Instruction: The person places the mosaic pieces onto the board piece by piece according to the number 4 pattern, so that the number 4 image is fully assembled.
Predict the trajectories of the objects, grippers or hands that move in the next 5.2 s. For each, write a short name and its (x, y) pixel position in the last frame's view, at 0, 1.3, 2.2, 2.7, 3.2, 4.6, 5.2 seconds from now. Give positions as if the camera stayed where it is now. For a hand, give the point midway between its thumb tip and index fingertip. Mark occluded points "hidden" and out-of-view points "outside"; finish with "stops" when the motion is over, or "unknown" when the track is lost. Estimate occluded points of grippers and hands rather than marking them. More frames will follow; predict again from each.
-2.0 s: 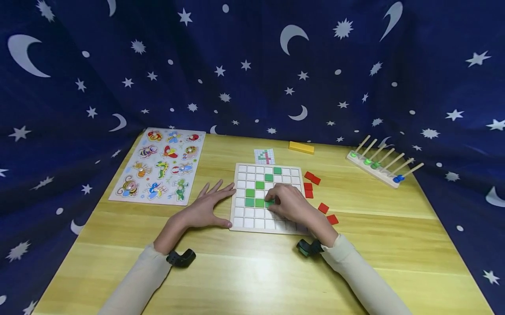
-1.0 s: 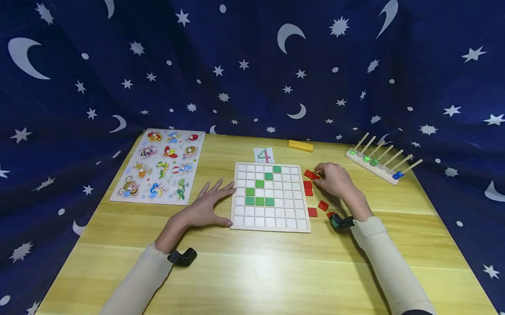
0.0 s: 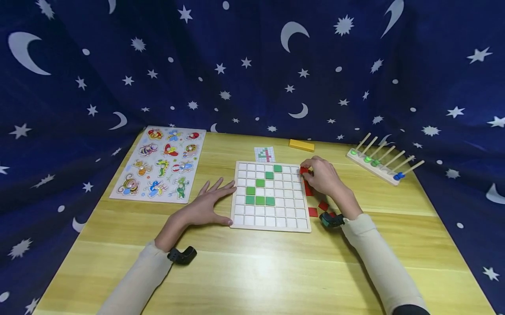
red square mosaic tile: (305, 171) (279, 176) stops
red square mosaic tile: (310, 174) (310, 174) (310, 174) (310, 173) (299, 176) (278, 184) (278, 184)
right hand: (309, 171) (283, 178) (315, 172) (315, 173) (302, 178) (287, 184) (313, 185)

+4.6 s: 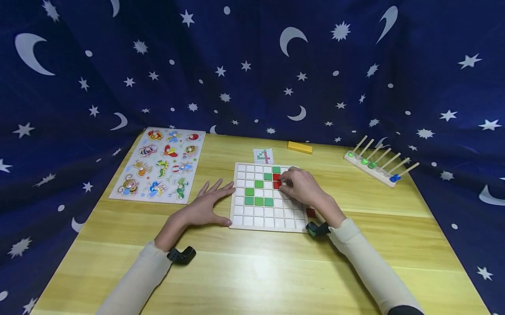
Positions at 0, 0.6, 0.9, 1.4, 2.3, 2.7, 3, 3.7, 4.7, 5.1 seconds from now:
red square mosaic tile: (307, 186) (307, 186) (307, 185) (308, 181) (285, 192) (278, 193) stops
red square mosaic tile: (307, 193) (307, 193) (307, 193) (307, 193) (307, 193) (307, 193) (307, 193) (307, 193) (308, 187) (293, 193)
right hand: (286, 185) (311, 186) (312, 182) (312, 182) (288, 195) (281, 195) (282, 197) (314, 192) (313, 189) (299, 195)

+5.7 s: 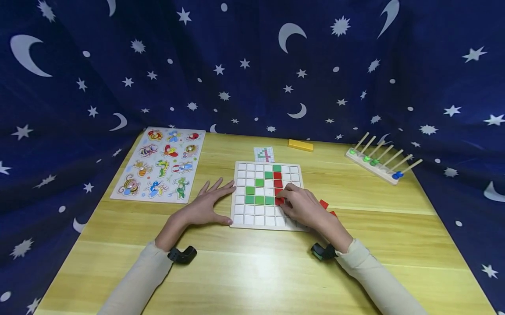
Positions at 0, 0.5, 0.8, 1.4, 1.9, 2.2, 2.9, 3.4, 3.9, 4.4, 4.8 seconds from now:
red square mosaic tile: (324, 204) (324, 204) (324, 203) (323, 203) (320, 199) (303, 203) (281, 209) stops
right hand: (285, 202) (285, 204) (307, 201) (328, 205) (324, 202) (306, 205) (285, 213) (283, 214) (310, 212) (336, 218) (339, 218)

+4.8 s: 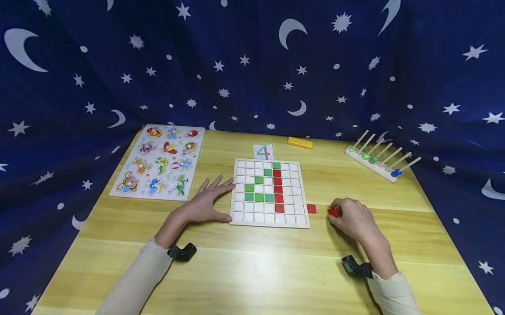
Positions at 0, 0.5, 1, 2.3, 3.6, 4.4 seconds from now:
red square mosaic tile: (334, 212) (328, 210) (305, 211) (279, 219) stops
red square mosaic tile: (312, 209) (312, 209) (312, 209) (312, 209) (313, 207) (290, 199)
right hand: (338, 216) (331, 212) (307, 214) (283, 223) (318, 209) (295, 201)

